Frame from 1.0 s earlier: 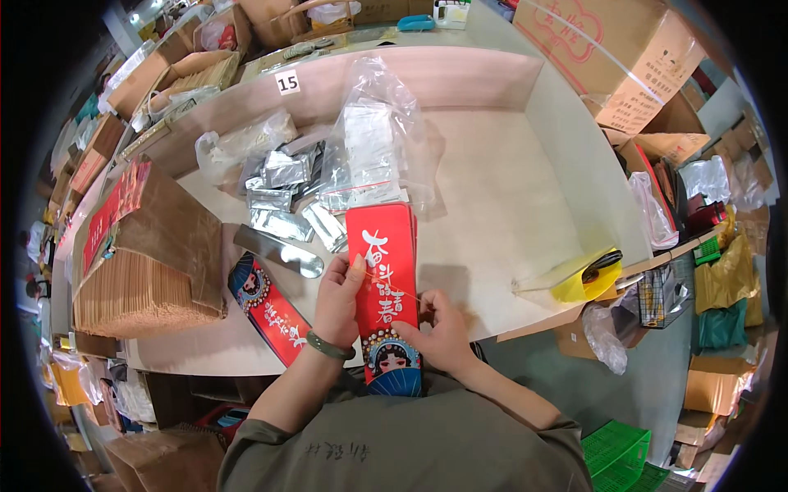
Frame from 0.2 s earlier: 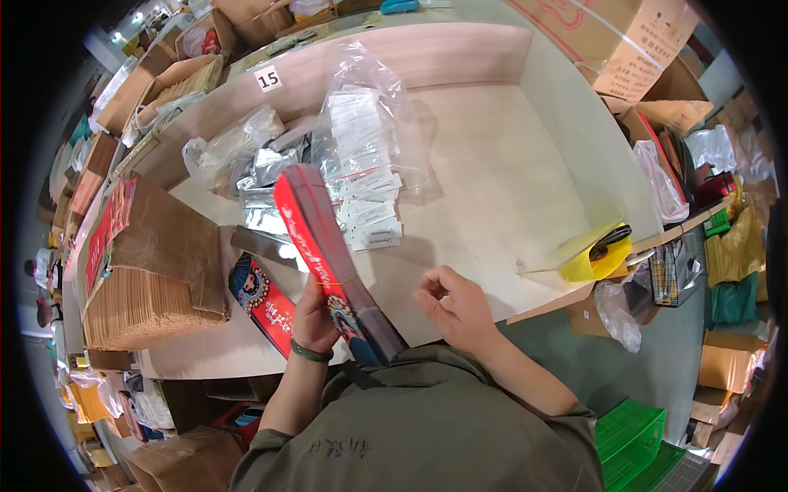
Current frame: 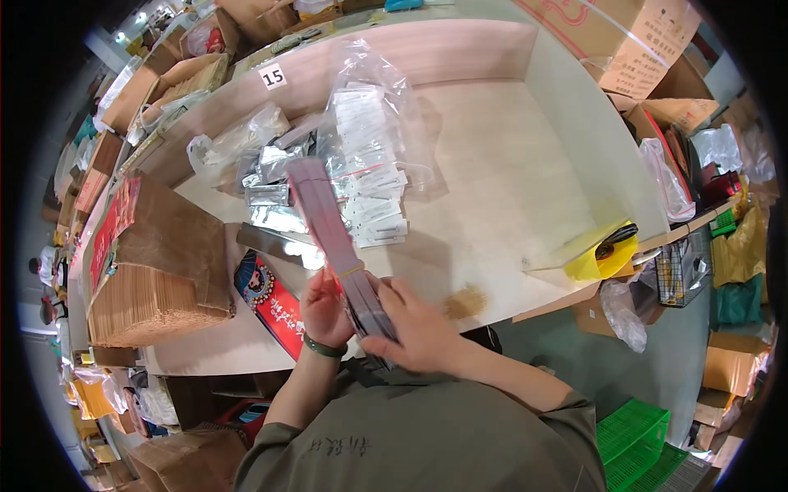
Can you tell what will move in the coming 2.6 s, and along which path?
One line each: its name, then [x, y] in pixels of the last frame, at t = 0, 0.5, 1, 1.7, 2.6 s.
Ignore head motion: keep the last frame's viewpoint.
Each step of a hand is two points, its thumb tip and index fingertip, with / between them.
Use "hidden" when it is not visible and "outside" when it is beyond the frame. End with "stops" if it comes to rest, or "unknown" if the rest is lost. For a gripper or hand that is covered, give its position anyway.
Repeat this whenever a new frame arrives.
stack of red printed cards: [345, 261] [394, 265] [400, 288] [416, 296] [427, 308]
left hand: [314, 268]/[348, 244] [372, 253]/[402, 250] [384, 302]/[383, 272] [361, 324]/[357, 301] [403, 340]/[412, 305]
right hand: [369, 339]/[381, 273] [428, 264]/[426, 228] [492, 273]/[493, 238] [509, 248]/[483, 256] [471, 312]/[463, 293]

